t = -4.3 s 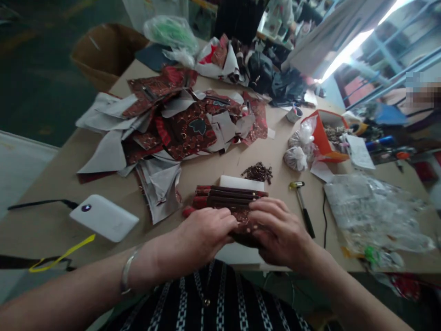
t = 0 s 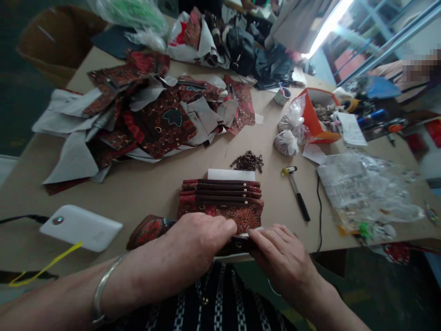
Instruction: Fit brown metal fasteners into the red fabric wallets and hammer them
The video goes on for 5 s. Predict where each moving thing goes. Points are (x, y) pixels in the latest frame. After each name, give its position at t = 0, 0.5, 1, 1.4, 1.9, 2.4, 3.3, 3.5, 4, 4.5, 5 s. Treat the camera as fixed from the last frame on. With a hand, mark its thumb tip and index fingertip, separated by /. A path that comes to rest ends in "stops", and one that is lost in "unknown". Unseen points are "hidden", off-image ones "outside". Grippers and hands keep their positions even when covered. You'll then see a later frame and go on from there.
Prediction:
red patterned wallet panel: (231, 246) (229, 223) (226, 230) (221, 220) (170, 222) (170, 222) hidden hidden hidden hidden hidden
red wallet panel with teal leaves: (162, 121) (162, 121) (162, 121) (162, 121) (156, 133) (59, 112) (224, 228) (224, 227) (232, 226) (225, 234) (225, 234)
red floral wallet panel: hidden hidden hidden hidden hidden hidden hidden hidden hidden (128, 105) (113, 119)
left hand: (222, 236)/(225, 245) (229, 206)/(226, 205) (229, 213)/(227, 208) (226, 226)/(227, 216) (228, 218)/(226, 215) (221, 226)/(218, 222) (208, 208)/(205, 213) (209, 206)/(205, 210) (228, 226)/(228, 220) unknown
right hand: (256, 252)/(245, 238) (253, 206)/(255, 211) (251, 205)/(250, 209) (243, 190)/(242, 193) (138, 133)/(133, 137) (80, 81)/(80, 85) (253, 209)/(255, 214) (251, 204)/(253, 208) (250, 204)/(250, 210) (157, 114)/(159, 119) (136, 101)/(143, 105)

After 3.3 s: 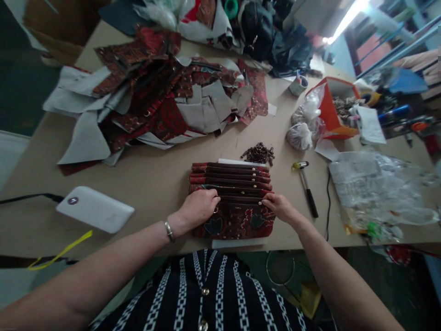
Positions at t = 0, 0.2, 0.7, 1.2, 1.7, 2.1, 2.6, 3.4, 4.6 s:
red floral wallet panel: hidden hidden hidden (135, 80) (112, 92) (211, 170) (234, 191) (237, 210) (232, 224)
left hand: (219, 198)/(215, 202) (219, 196)/(214, 200) (238, 216)/(237, 211) unknown
right hand: (262, 201)/(264, 207) (260, 197)/(262, 201) (258, 197)/(258, 203) (171, 96)/(172, 102) (150, 78)/(157, 84) (244, 162)/(234, 152) (254, 209)/(248, 195) (264, 220)/(262, 224) (262, 199)/(263, 204)

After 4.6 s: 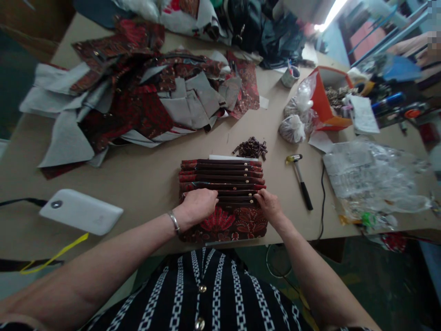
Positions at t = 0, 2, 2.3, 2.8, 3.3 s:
red floral wallet panel: (226, 220) hidden (199, 235) hidden hidden
red patterned wallet panel: hidden (161, 25) (187, 153) (223, 180) (238, 216)
left hand: (218, 200)/(213, 201) (210, 178)/(222, 171) (183, 138)/(195, 140) (220, 210)/(227, 210) (237, 254)/(235, 247)
right hand: (255, 194)/(257, 199) (198, 48)/(206, 56) (208, 161)/(207, 166) (233, 196)/(226, 197) (270, 236)/(276, 243)

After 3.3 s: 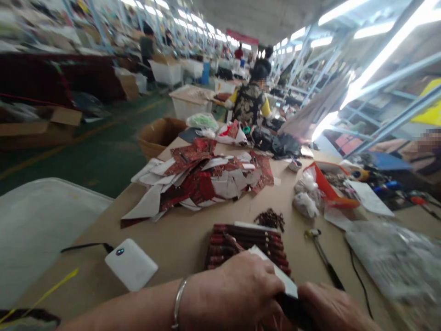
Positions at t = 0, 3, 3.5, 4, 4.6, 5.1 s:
red patterned wallet panel: (262, 172) hidden (259, 170) (273, 186) (264, 231) (290, 328)

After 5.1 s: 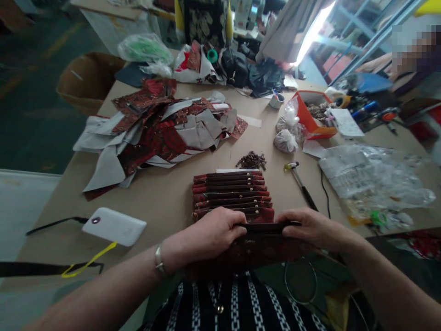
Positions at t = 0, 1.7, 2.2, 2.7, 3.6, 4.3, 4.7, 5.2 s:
red patterned wallet panel: (258, 244) (201, 220) (201, 220) (201, 220) (201, 220) (201, 220) hidden hidden
red patterned wallet panel: (137, 105) (137, 105) (135, 109) (169, 134) (187, 148) (237, 184) (242, 227) (238, 238)
red wallet panel with white lining: hidden hidden hidden (157, 173) (167, 168) stops
right hand: (281, 231)/(275, 230) (171, 125)/(160, 120) (137, 131)/(133, 133) (191, 152)/(187, 155) (169, 148)/(172, 150) (221, 165)/(221, 169) (270, 206)/(262, 203) (263, 221)/(266, 225)

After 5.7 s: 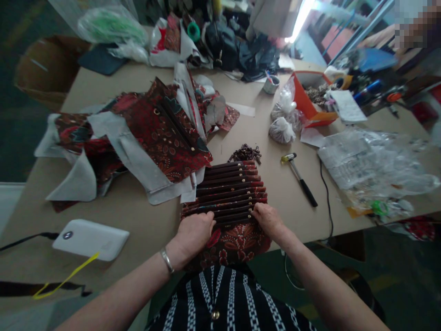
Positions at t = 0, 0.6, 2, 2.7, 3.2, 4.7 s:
red patterned wallet panel: (165, 131) (165, 131) (238, 252) (241, 244) (233, 240) (233, 240)
red wallet panel with white lining: (148, 172) (148, 172) (148, 172) (148, 172) (148, 163) (226, 209)
left hand: (214, 222)/(210, 223) (228, 241)/(231, 231) (223, 239)/(219, 243) (232, 247)/(231, 240) (232, 243)/(229, 236) (230, 230)/(237, 218)
right hand: (254, 211)/(257, 216) (231, 185)/(233, 188) (265, 234)/(265, 238) (256, 221)/(259, 226) (171, 147)/(173, 143) (269, 217)/(270, 223)

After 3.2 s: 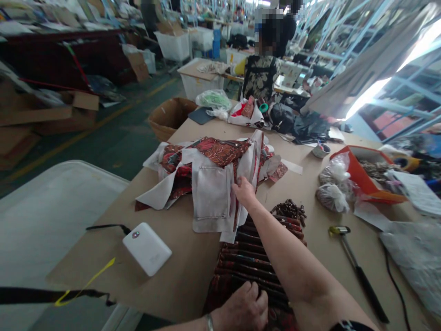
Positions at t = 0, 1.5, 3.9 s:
red wallet panel with white lining: (214, 193) (311, 287) hidden
left hand: (267, 317)/(264, 304) (310, 307)/(310, 293) unknown
right hand: (233, 184)/(234, 182) (348, 311)/(347, 319) (225, 145)/(228, 144)

